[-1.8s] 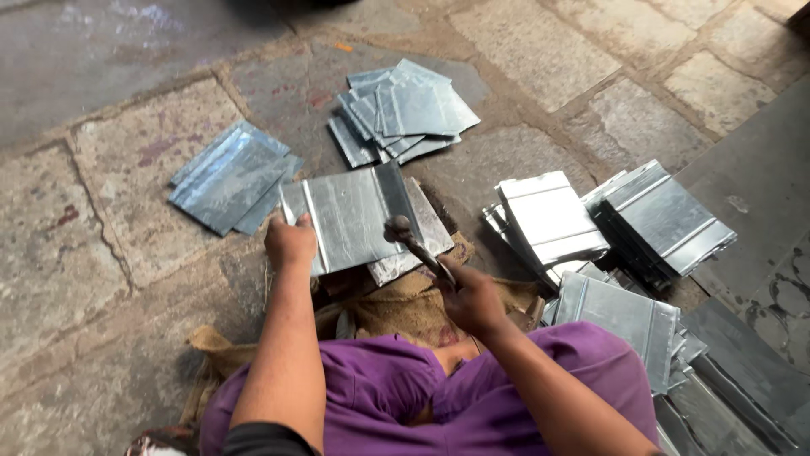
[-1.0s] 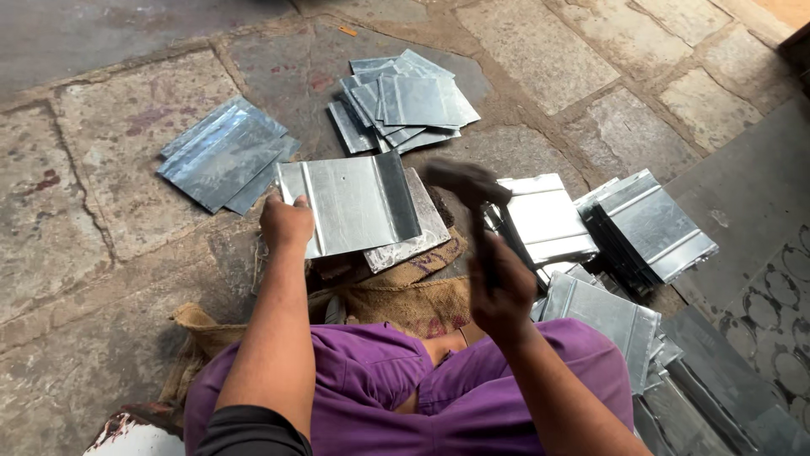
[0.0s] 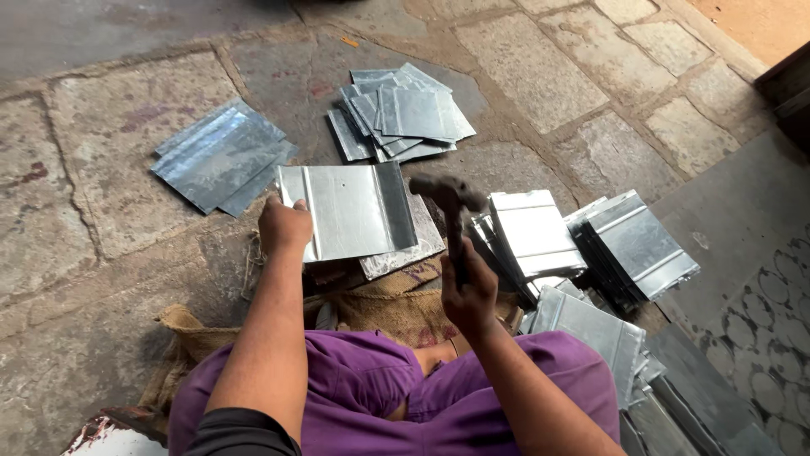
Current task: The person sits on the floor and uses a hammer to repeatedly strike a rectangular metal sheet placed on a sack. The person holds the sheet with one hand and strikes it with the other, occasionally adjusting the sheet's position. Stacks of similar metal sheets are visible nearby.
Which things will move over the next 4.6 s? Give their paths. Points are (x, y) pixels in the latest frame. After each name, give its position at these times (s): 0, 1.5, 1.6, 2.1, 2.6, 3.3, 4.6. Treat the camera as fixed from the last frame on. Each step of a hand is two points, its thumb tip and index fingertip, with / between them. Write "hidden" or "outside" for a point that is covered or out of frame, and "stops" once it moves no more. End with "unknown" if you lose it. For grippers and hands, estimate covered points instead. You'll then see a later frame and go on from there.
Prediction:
ball-peen hammer: (453, 225) (462, 209) (423, 216) (431, 212) (437, 213) (528, 196) (436, 222)
ridged metal sheet with small hole: (347, 210) (359, 236) (357, 238) (356, 242) (347, 239) (342, 219) (332, 204)
left hand: (299, 201)/(275, 199) (314, 213)/(297, 206) (313, 213)/(297, 207) (313, 215)/(300, 213) (303, 216)/(290, 217) (286, 225)/(294, 217) (308, 204)/(267, 221)
right hand: (445, 260)/(449, 243) (455, 227)/(453, 217) (430, 241)/(434, 223) (437, 240)/(443, 225) (439, 241)/(442, 231) (516, 214)/(508, 206) (431, 245)/(431, 234)

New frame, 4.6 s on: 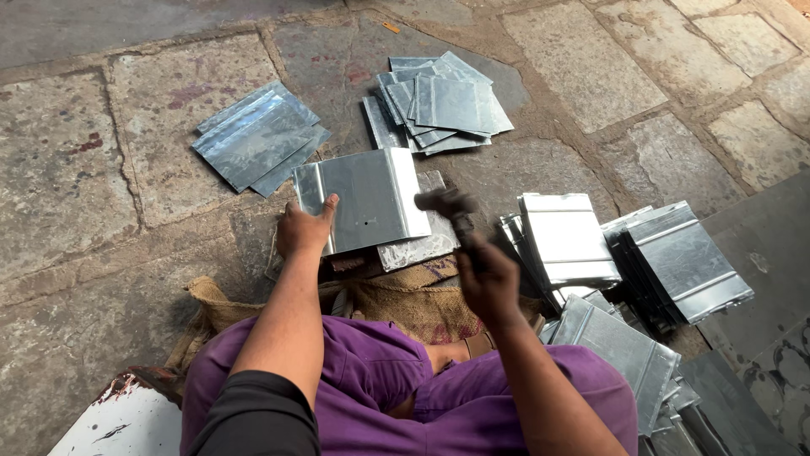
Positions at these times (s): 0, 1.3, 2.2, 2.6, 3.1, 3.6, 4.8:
ball-peen hammer: (462, 228) (436, 250) (716, 282) (514, 201) (459, 226) (451, 241) (453, 232)
ridged metal sheet with small hole: (361, 201) (363, 197) (367, 212) (363, 205) (364, 216) (371, 212) (373, 223)
left hand: (337, 199)/(297, 213) (339, 200)/(300, 210) (341, 207)/(303, 216) (337, 208)/(303, 219) (335, 201)/(305, 212) (342, 212)/(312, 226) (340, 213)/(312, 226)
right hand: (455, 252)/(456, 240) (455, 263)/(451, 255) (572, 273)/(593, 261) (506, 238)/(513, 228) (463, 256)/(463, 256) (449, 263)/(450, 255) (457, 259)/(459, 251)

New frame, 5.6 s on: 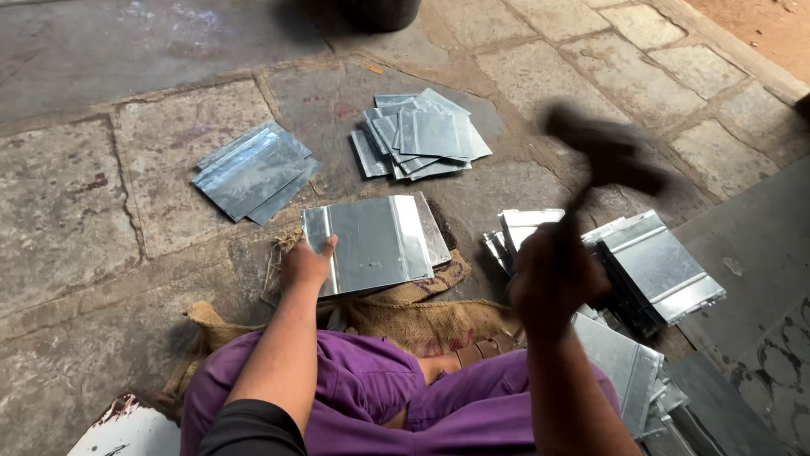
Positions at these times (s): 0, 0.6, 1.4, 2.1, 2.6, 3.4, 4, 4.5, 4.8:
ball-peen hammer: (580, 200) (575, 203) (419, 249) (447, 221) (437, 242) (549, 196) (585, 199) (498, 199) (427, 242)
ridged metal sheet with small hole: (367, 244) (366, 250) (362, 250) (363, 258) (365, 256) (363, 262) stops
left hand: (336, 241)/(311, 258) (335, 241)/(309, 259) (330, 244)/(308, 263) (330, 247)/(306, 262) (339, 249)/(302, 243) stops
right hand: (519, 253)/(527, 239) (517, 247)/(521, 236) (430, 275)/(427, 266) (449, 252)/(459, 232) (441, 267)/(445, 248) (505, 242)/(512, 230) (533, 239)/(544, 211) (484, 236)/(491, 213) (441, 261)/(440, 257)

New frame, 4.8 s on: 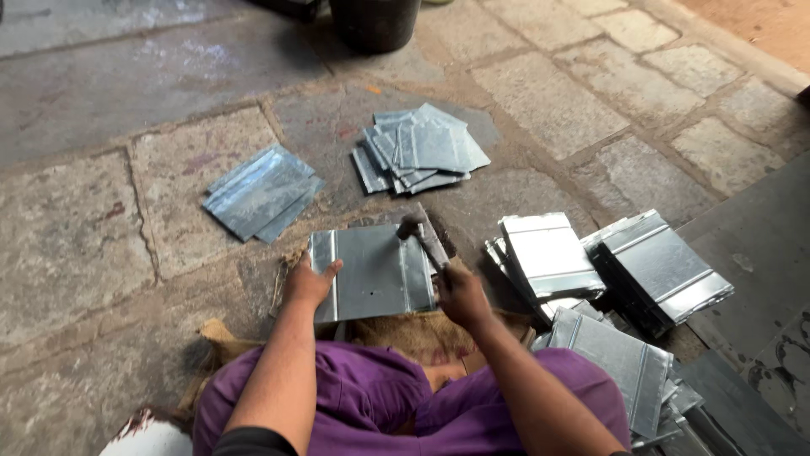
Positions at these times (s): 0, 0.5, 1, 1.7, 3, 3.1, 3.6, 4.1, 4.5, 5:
ball-peen hammer: (428, 248) (444, 239) (456, 241) (443, 224) (428, 248) (430, 248) (426, 250) (434, 278) (440, 280) (456, 260)
ridged metal sheet with small hole: (371, 272) (372, 275) (374, 277) (372, 284) (369, 273) (370, 272) (363, 264) (358, 252) (354, 249) (353, 245)
left hand: (343, 264)/(306, 252) (345, 265)/(306, 254) (345, 267)/(310, 255) (343, 270)/(316, 257) (336, 258)/(316, 265) (335, 256)/(315, 262) (327, 251)/(306, 262) (323, 246)/(304, 260) (317, 243)/(300, 255) (316, 240)/(304, 255)
right hand: (441, 266)/(441, 262) (452, 263)/(448, 259) (455, 263)/(458, 245) (448, 258)/(451, 245) (444, 276)/(445, 265) (441, 278)/(443, 267) (445, 279)/(444, 264) (453, 306)/(452, 290) (461, 304)/(462, 291) (471, 287)/(474, 272)

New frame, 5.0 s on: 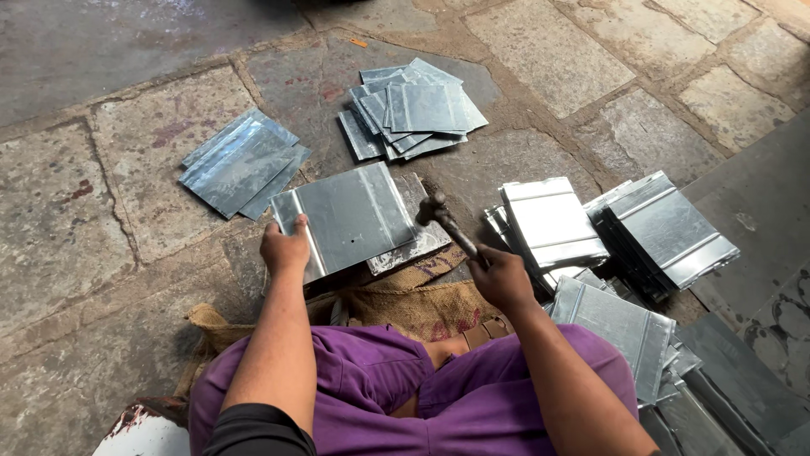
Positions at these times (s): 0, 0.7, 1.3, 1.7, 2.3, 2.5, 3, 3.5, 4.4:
ball-peen hammer: (454, 233) (451, 209) (482, 209) (485, 210) (453, 208) (446, 195) (434, 205) (433, 202) (461, 217)
ridged metal sheet with small hole: (344, 220) (356, 238) (355, 208) (363, 224) (370, 229) (369, 231) (371, 244) (371, 243) (358, 233)
left hand: (304, 218)/(292, 234) (318, 228)/(298, 240) (318, 220)/(317, 218) (301, 237)/(287, 241) (332, 237)/(310, 235) (331, 237)/(309, 232) (333, 245)/(302, 236) (334, 251)/(312, 247) (321, 240)/(300, 241)
right hand: (471, 261)/(474, 245) (455, 244)/(457, 235) (482, 241)/(484, 237) (484, 241)/(486, 237) (454, 235)/(458, 219) (452, 232)/(451, 225) (445, 233)/(452, 221) (443, 241)/(447, 227) (468, 245)/(476, 231)

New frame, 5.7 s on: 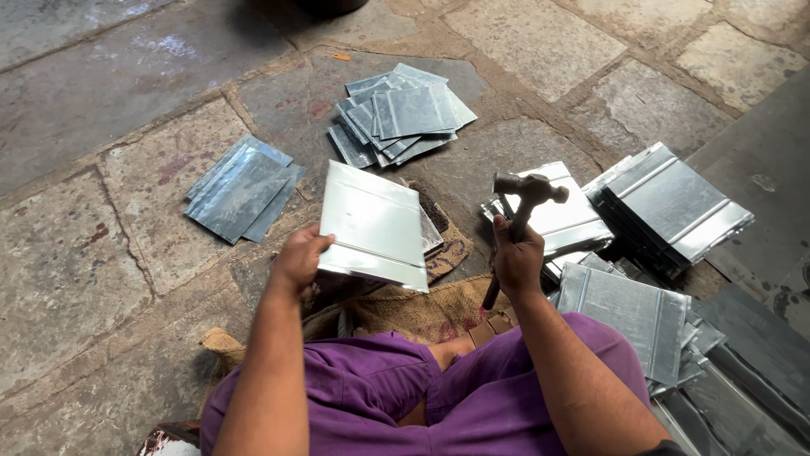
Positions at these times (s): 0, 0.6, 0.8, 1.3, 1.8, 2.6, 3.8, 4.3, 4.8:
ball-peen hammer: (519, 222) (519, 222) (509, 220) (464, 229) (435, 236) (654, 196) (526, 150) (452, 216) (419, 234)
ridged metal sheet with small hole: (372, 228) (364, 256) (360, 254) (358, 244) (368, 243) (336, 228) (339, 229) (341, 238) (345, 239)
left hand: (332, 236)/(339, 224) (412, 225)/(387, 193) (406, 233)/(392, 204) (382, 212)/(365, 178) (325, 244)/(312, 263) (304, 221)/(268, 227) (306, 219)/(272, 223) (309, 219)/(271, 219) (312, 223)/(278, 226)
right hand: (498, 220)/(496, 237) (500, 217)/(497, 234) (491, 224)/(492, 239) (455, 245)/(464, 247) (438, 250)/(444, 251) (641, 235)/(615, 203) (532, 194)/(522, 177) (452, 237)/(451, 248) (482, 243)/(470, 251)

